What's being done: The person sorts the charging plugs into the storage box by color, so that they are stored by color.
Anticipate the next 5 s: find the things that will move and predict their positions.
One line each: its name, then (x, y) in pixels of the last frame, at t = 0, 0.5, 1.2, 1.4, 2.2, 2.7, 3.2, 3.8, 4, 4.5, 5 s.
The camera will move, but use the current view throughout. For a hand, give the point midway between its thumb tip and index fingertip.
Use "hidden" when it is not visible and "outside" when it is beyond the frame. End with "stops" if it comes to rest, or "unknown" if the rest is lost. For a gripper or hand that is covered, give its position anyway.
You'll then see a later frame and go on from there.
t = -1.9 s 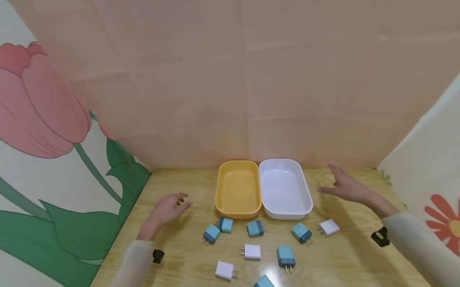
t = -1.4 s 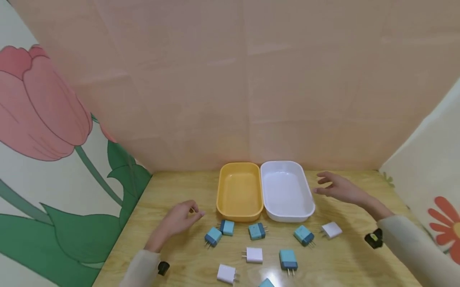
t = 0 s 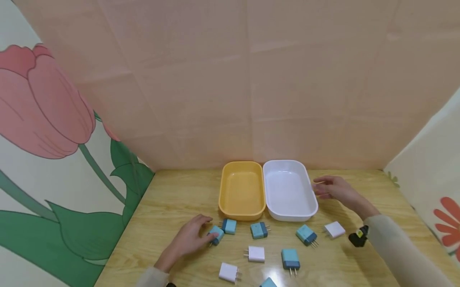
left hand: (224, 226) (224, 228) (222, 231) (222, 231) (224, 236) stops

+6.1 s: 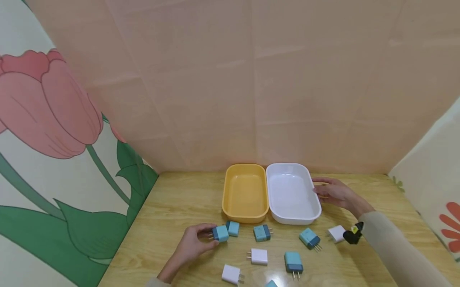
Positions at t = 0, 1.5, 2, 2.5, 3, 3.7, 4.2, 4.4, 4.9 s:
blue two-tone charging plug: (221, 233) (236, 226) (239, 222) (243, 216) (250, 211) (257, 202) (262, 197) (263, 196) (264, 189)
left hand: (226, 235) (242, 227) (245, 222) (249, 217) (256, 212) (263, 202) (268, 198) (269, 196) (271, 191)

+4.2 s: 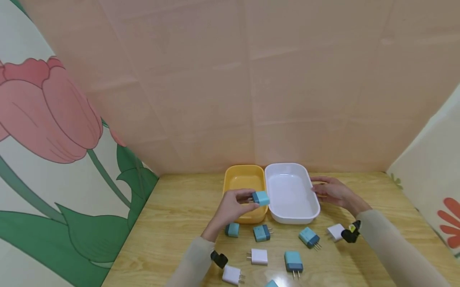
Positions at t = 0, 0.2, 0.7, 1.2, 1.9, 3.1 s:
blue two-tone charging plug: (261, 198) (262, 196) (264, 190) (265, 186) (267, 179) (281, 172)
left hand: (267, 198) (268, 196) (270, 191) (272, 187) (274, 180) (288, 173)

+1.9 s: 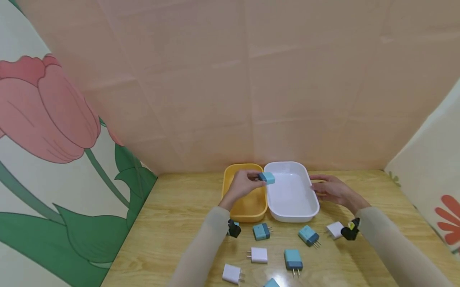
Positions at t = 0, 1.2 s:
blue two-tone charging plug: (267, 178) (280, 171)
left hand: (274, 179) (288, 171)

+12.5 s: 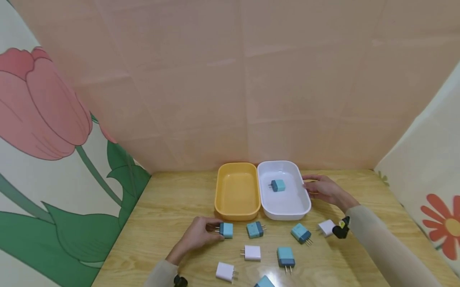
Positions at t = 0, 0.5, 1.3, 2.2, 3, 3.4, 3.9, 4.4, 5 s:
blue two-tone charging plug: (226, 230) (228, 230) (236, 230) (241, 219) (243, 208) (244, 202) (250, 194) (255, 189) (260, 185)
left hand: (233, 232) (236, 232) (244, 231) (247, 220) (248, 209) (249, 202) (256, 195) (262, 189) (267, 185)

